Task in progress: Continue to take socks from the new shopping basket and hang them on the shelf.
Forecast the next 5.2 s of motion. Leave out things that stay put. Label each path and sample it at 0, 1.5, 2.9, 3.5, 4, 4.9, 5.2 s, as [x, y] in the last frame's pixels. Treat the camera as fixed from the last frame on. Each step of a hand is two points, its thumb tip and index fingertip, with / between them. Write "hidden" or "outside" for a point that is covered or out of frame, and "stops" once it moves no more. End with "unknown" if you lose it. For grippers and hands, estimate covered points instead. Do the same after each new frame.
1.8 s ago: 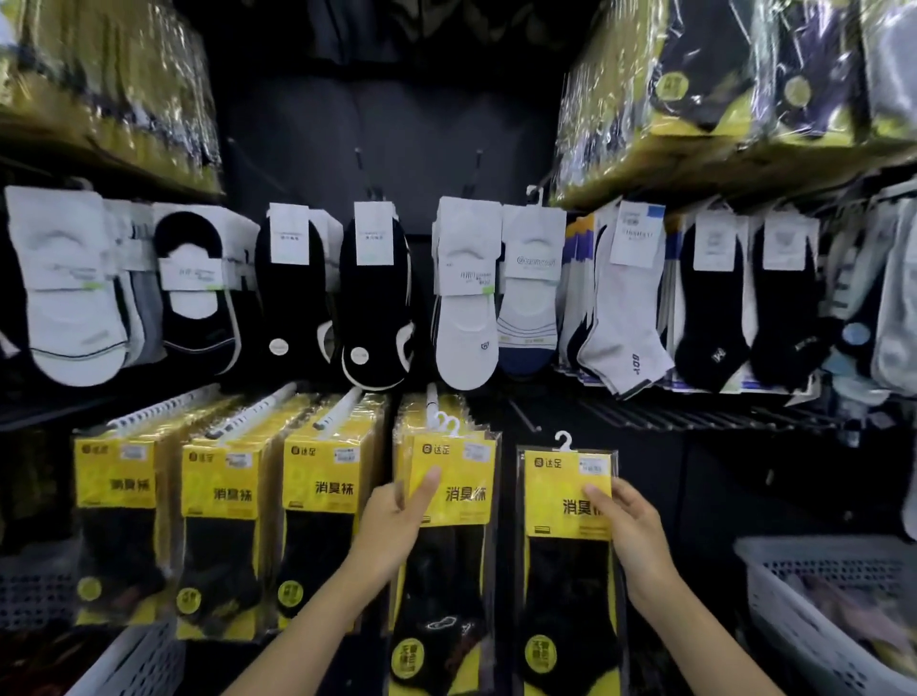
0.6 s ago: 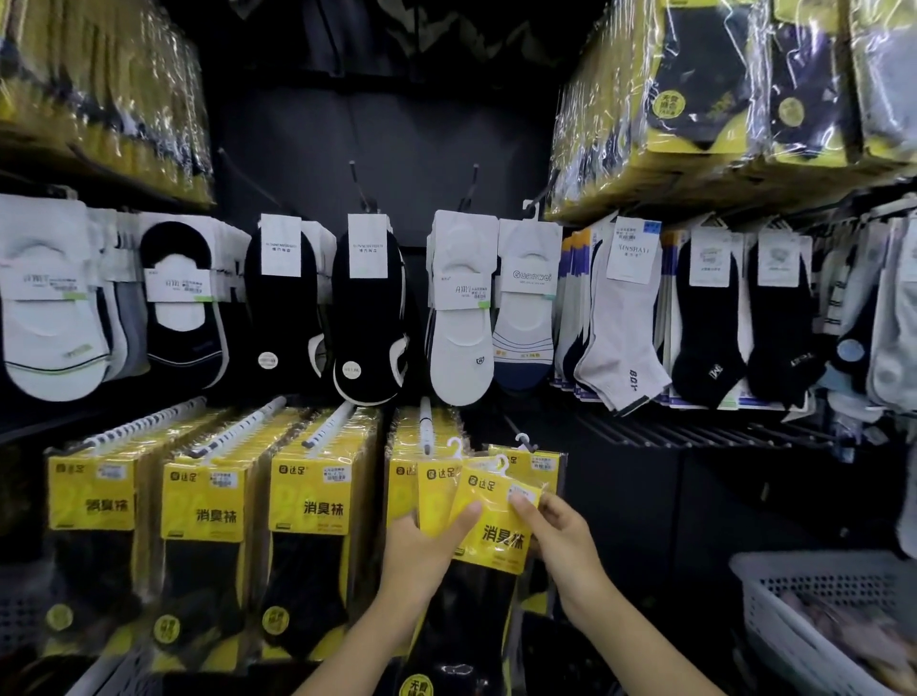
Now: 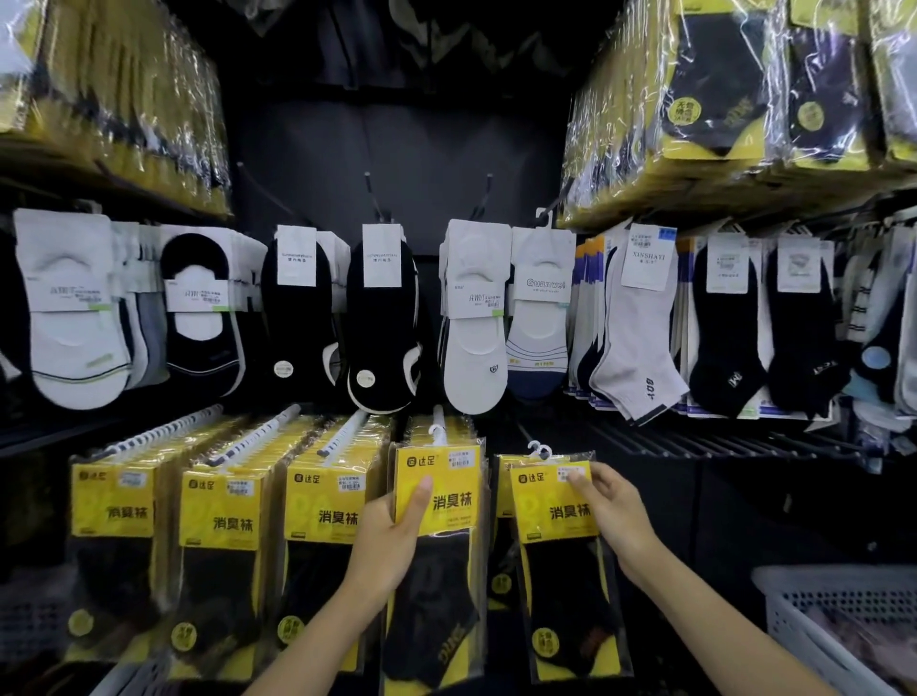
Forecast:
black sock pack with yellow SNRG logo: [434, 567] [558, 576] [534, 548] stops
grey sock pack, yellow card: hidden hidden outside outside outside [572, 626] [561, 583]
plain black sock pack, yellow card: hidden hidden hidden hidden hidden [445, 606] [437, 584]
left hand: [428, 480]/[430, 508] [529, 520]/[503, 494] outside outside outside [433, 517]/[443, 515] [423, 491]/[432, 494]
right hand: [570, 471]/[562, 470] [562, 485]/[557, 488] outside outside outside [597, 534]/[587, 524] [568, 502]/[563, 497]

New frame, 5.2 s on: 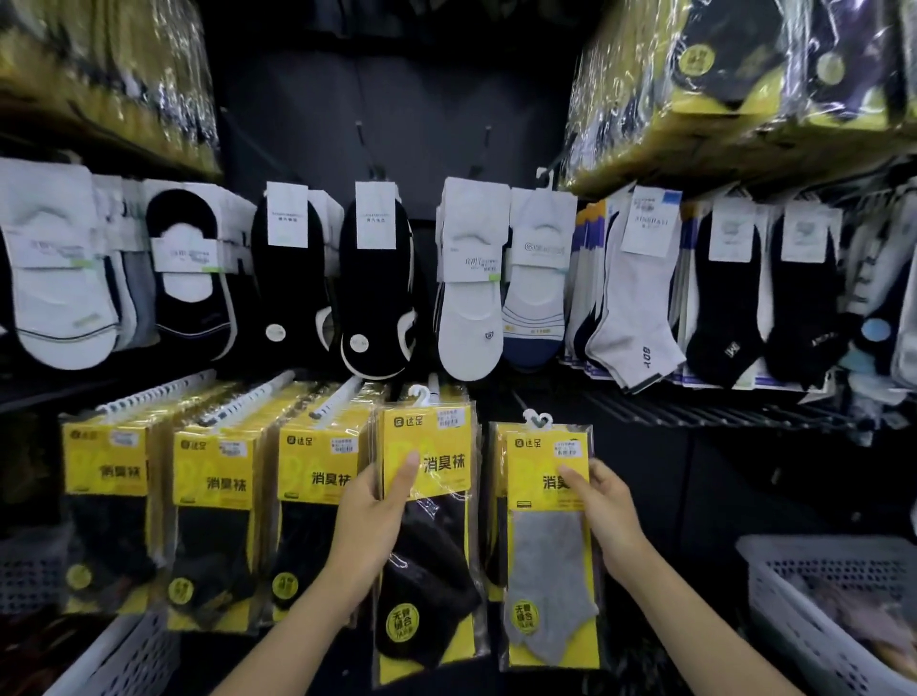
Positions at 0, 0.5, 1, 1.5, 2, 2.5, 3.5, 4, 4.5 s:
grey sock pack, yellow card: [550, 545] [523, 489] [547, 453] [547, 453] hidden hidden hidden hidden hidden
plain black sock pack, yellow card: [427, 542] [433, 542] [483, 560] [557, 557] [536, 510] [544, 435] hidden hidden hidden
black sock pack with red logo: hidden hidden [432, 477] [429, 537] [437, 534] [504, 559] [525, 495] [538, 469] [538, 469]
left hand: [414, 452]/[424, 456] [424, 458]/[433, 464] [482, 484]/[470, 474] [408, 450]/[429, 486] [420, 442]/[409, 495] [504, 480]/[521, 506] [528, 486]/[499, 466] unknown
right hand: [559, 468]/[555, 463] [559, 468]/[577, 478] [510, 474]/[511, 478] [586, 481]/[579, 480] [553, 462]/[565, 475] [538, 478]/[526, 473] [562, 480]/[571, 483] outside outside

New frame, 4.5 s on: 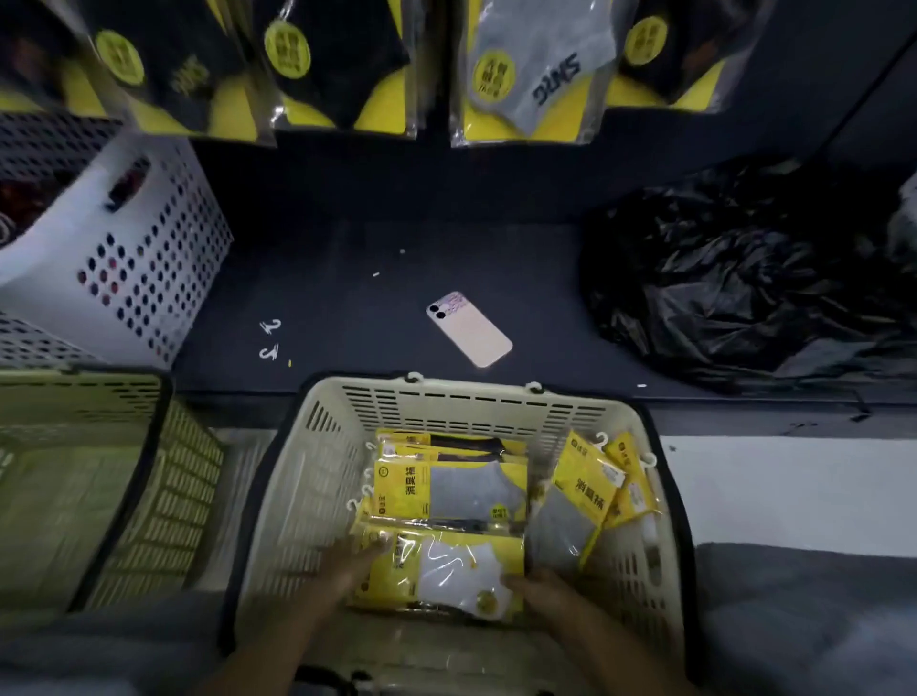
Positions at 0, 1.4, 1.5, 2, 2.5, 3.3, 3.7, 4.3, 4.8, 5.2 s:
white sock pack, yellow card: [441, 571] [471, 461] [491, 412] [514, 33] outside outside outside outside outside hidden
black sock pack with red logo: hidden [444, 514] [465, 475] [402, 111] outside outside outside outside outside outside
left hand: [391, 538]/[366, 535] [405, 435]/[347, 434] [394, 392]/[339, 385] outside outside outside outside outside outside outside
right hand: [502, 587]/[506, 584] [513, 442]/[505, 442] [548, 396]/[532, 390] [684, 112]/[666, 96] unknown

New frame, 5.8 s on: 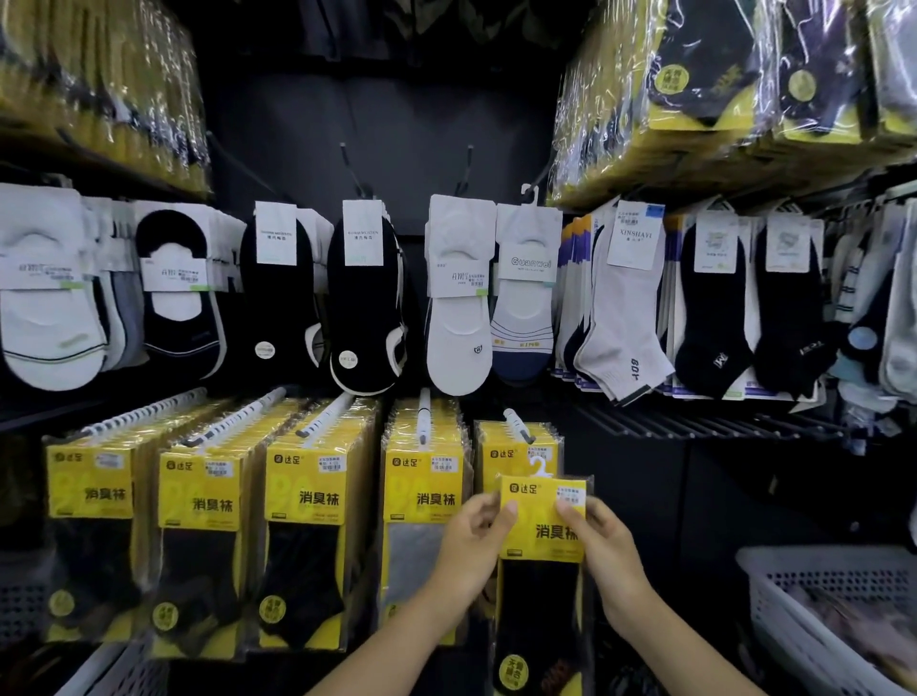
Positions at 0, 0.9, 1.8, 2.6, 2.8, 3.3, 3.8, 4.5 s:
black sock pack with red logo: [542, 588] [493, 609] [536, 550] [528, 513] stops
left hand: [520, 504]/[516, 499] [500, 517]/[506, 499] [515, 498]/[478, 468] outside outside outside outside outside
right hand: [556, 501]/[550, 497] [529, 485]/[521, 495] [534, 457]/[533, 455] outside outside outside outside outside

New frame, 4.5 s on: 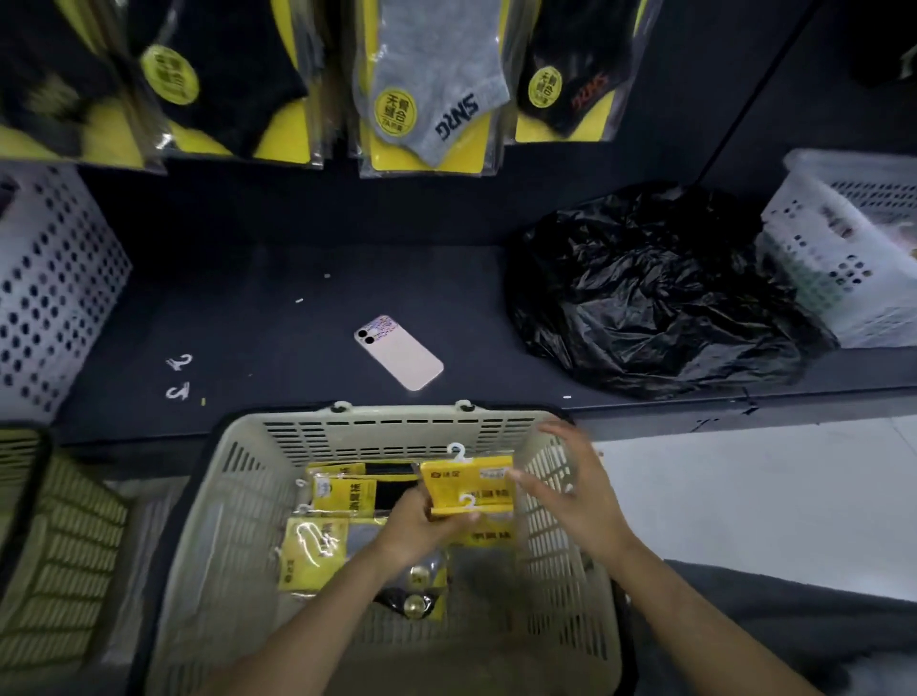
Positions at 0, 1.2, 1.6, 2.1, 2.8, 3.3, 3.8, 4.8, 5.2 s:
pair of grey and white sock packs: [470, 524] [373, 551] [386, 570] [391, 583] [387, 565] [371, 559] [283, 570] [166, 660] [166, 647]
grey sock pack, yellow card: [344, 554] [344, 554] [344, 554] [344, 554] [344, 554] [344, 554] [344, 554] [332, 595] [328, 597]
left hand: [477, 517]/[474, 495] [339, 564]/[341, 562] [344, 564]/[339, 570] [347, 574]/[344, 598] [333, 559]/[341, 563] [304, 555]/[328, 561] [243, 511]/[240, 504] [50, 606]/[42, 589] [45, 606]/[44, 590]
right hand: [513, 474]/[529, 428] [418, 550]/[433, 527] [409, 551]/[411, 534] [414, 569]/[420, 559] [366, 537]/[368, 531] [348, 533]/[353, 518] [344, 493]/[335, 507] [279, 562]/[283, 557] [273, 569]/[281, 564]

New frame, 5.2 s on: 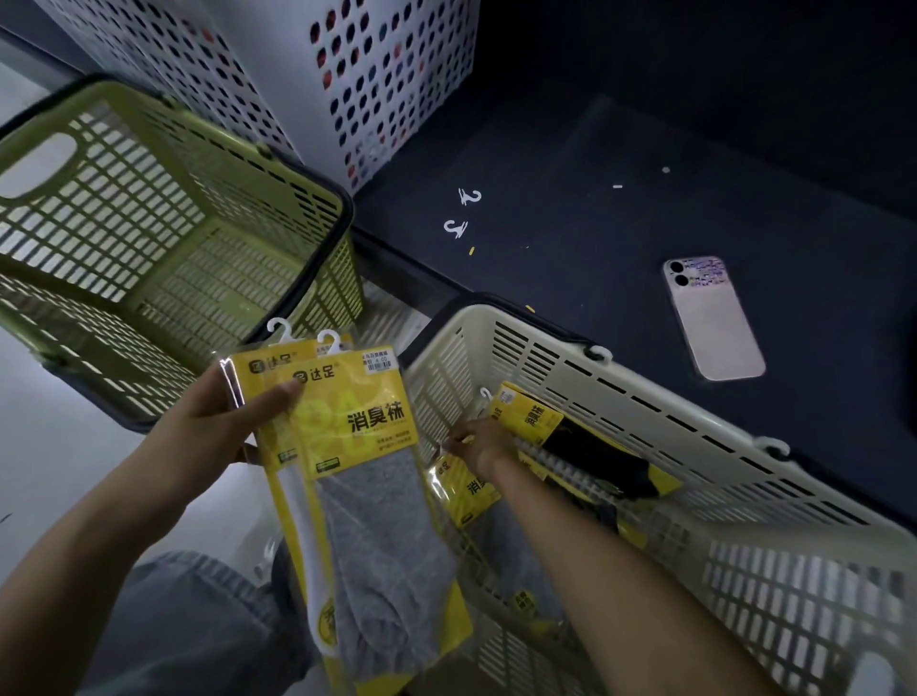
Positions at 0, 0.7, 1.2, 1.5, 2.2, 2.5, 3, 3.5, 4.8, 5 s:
pair of grey and white sock packs: [365, 509] [369, 510] [374, 519] [379, 514] outside hidden hidden hidden hidden hidden
grey sock pack, yellow card: [494, 534] [487, 531] [507, 531] [527, 539] hidden hidden hidden hidden hidden hidden
left hand: [293, 380]/[297, 361] [293, 382]/[302, 372] [297, 390]/[305, 374] [306, 376]/[319, 366] unknown
right hand: [442, 442]/[448, 440] [443, 421]/[450, 421] [466, 412]/[463, 415] [484, 436]/[483, 445] unknown

